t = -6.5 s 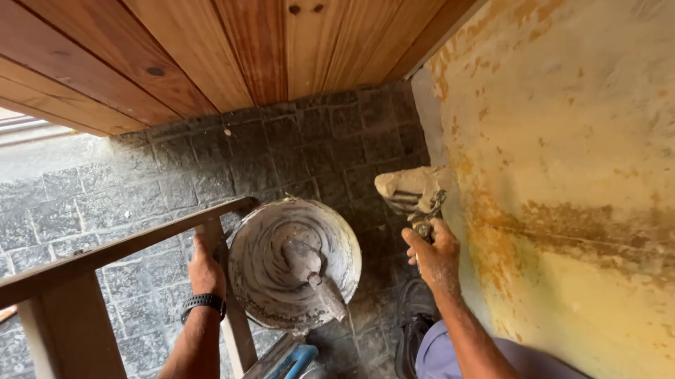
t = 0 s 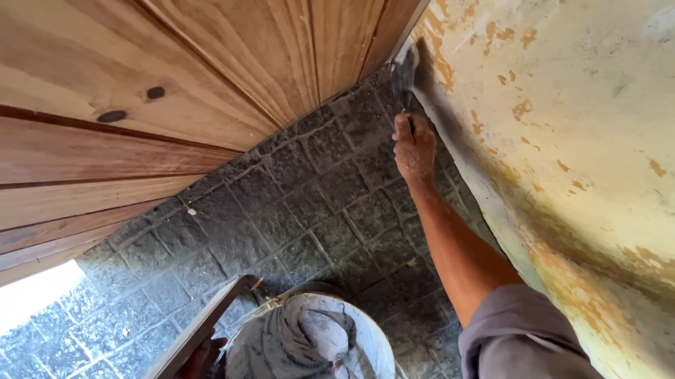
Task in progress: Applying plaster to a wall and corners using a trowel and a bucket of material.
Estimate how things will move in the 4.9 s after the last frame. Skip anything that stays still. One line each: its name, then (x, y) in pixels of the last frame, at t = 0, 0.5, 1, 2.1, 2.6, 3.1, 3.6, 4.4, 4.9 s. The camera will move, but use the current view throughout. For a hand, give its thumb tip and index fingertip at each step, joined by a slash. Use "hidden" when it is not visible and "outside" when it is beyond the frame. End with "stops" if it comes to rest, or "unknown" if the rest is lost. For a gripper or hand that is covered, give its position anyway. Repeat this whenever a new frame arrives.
wide metal putty knife: (404, 86) (410, 86) (447, 139) (494, 262) (416, 102) (447, 144) (496, 230) (510, 236) (554, 290)
right hand: (403, 117)/(398, 124) (400, 130)/(408, 116) (440, 173)/(439, 169) (485, 289)/(478, 283) (411, 132)/(410, 136) (437, 175)/(428, 175) (493, 257)/(481, 270) (508, 261)/(518, 269) (547, 321)/(557, 328)

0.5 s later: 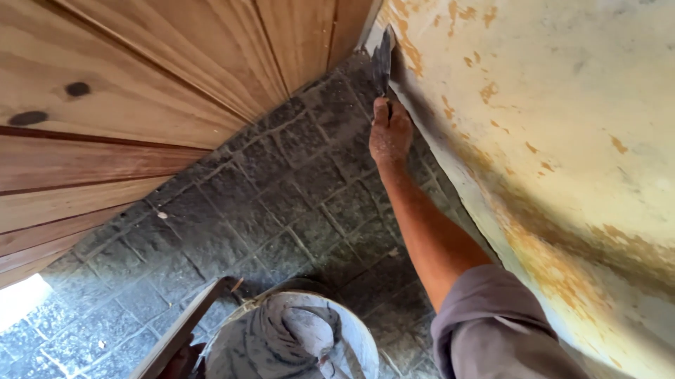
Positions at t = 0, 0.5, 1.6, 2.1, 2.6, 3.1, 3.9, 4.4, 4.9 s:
wide metal putty knife: (383, 74) (422, 126) (472, 247) (387, 89) (421, 131) (474, 216) (487, 221) (531, 271) (495, 313)
right hand: (375, 119)/(383, 105) (416, 161)/(415, 157) (465, 275)/(458, 269) (383, 120)/(384, 124) (411, 163)/(405, 163) (472, 243)/(460, 256) (486, 246)/(497, 252) (525, 302)/(535, 307) (514, 356)/(537, 341)

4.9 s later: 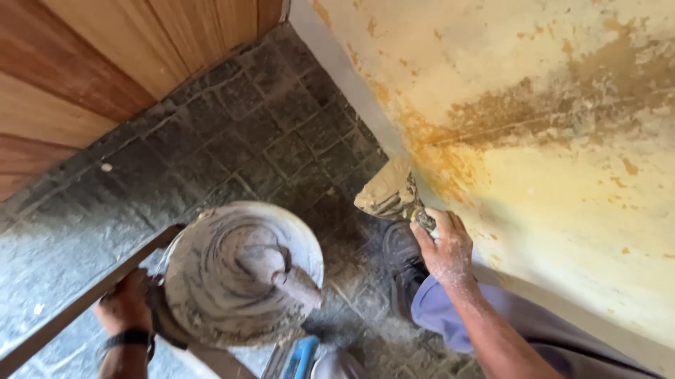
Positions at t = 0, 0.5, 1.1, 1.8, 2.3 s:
wide metal putty knife: (398, 199) (401, 189) (395, 163) (419, 158) (370, 146)
right hand: (413, 226)/(427, 212) (427, 196)/(428, 194) (418, 180)/(402, 166) (443, 181)/(440, 182) (373, 172)/(378, 182)

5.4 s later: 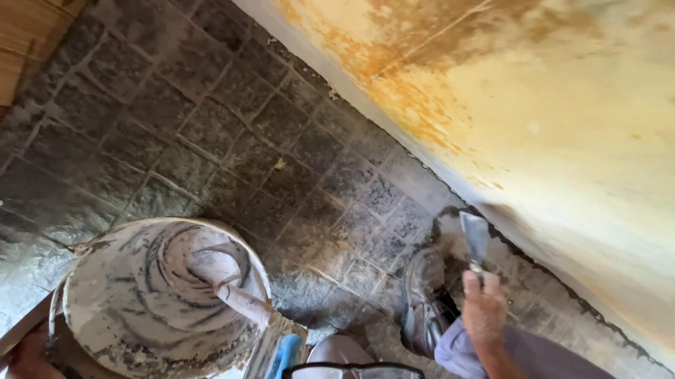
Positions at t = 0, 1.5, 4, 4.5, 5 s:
wide metal putty knife: (475, 246) (499, 190) (478, 255) (394, 286) (361, 340)
right hand: (470, 271)/(473, 279) (537, 226)/(549, 236) (474, 292)/(483, 290) (412, 335)/(418, 321) outside/(429, 348)

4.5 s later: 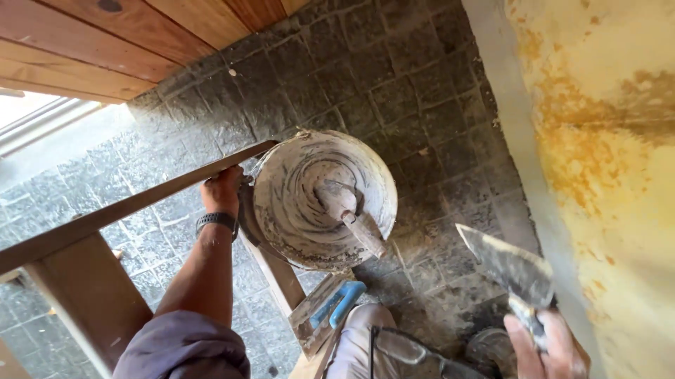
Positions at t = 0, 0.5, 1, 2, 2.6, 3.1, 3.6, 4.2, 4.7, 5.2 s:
wide metal putty knife: (516, 279) (488, 296) (446, 258) (404, 234) (371, 289) (373, 330) (390, 361) (431, 330) (349, 329) (305, 299)
left hand: (239, 172)/(238, 180) (235, 170)/(234, 183) (213, 300)/(161, 284) (178, 357)/(143, 373) (174, 363)/outside (169, 367)/outside (169, 367)/outside (232, 375)/(193, 374) (406, 348)/(420, 338) (350, 333)/(352, 339)
right hand: (515, 320)/(523, 314) (546, 364)/(547, 327) (511, 307)/(516, 272) (455, 268)/(455, 243) (408, 337)/(417, 312) outside/(413, 360) outside outside/(463, 377) outside/(406, 355) (358, 235)/(369, 228)

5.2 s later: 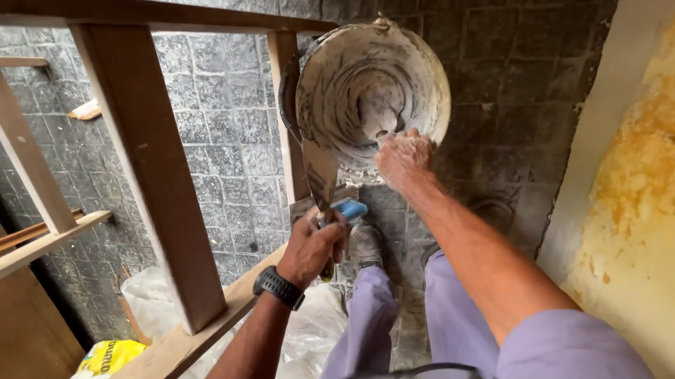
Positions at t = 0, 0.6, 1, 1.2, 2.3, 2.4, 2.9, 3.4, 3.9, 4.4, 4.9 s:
wide metal putty knife: (321, 184) (313, 164) (325, 159) (331, 159) (321, 170) (320, 173) (323, 160) (329, 174) (326, 154) (323, 158) (337, 169)
round-tipped trowel with wooden handle: (382, 126) (385, 160) (368, 158) (363, 159) (356, 174) (351, 172) (370, 172) (360, 170) (364, 170) (394, 174) (390, 184)
left hand: (349, 230)/(348, 236) (331, 208)/(337, 199) (337, 207)/(343, 195) (337, 203)/(339, 195) (341, 214)/(348, 213) (341, 218)/(348, 217) (330, 210)/(342, 206) (331, 212)/(336, 219) (329, 194)/(347, 195) (320, 193)/(307, 198) (333, 208)/(326, 204)
right hand: (383, 157)/(396, 155) (395, 200)/(403, 202) (383, 201)/(389, 204) (380, 204)/(387, 206) (376, 219)/(376, 223) (368, 219)/(367, 221) (389, 212)/(386, 216) (388, 215)/(378, 215) (374, 209)/(372, 215) (427, 213)/(401, 211) (397, 217)/(399, 218)

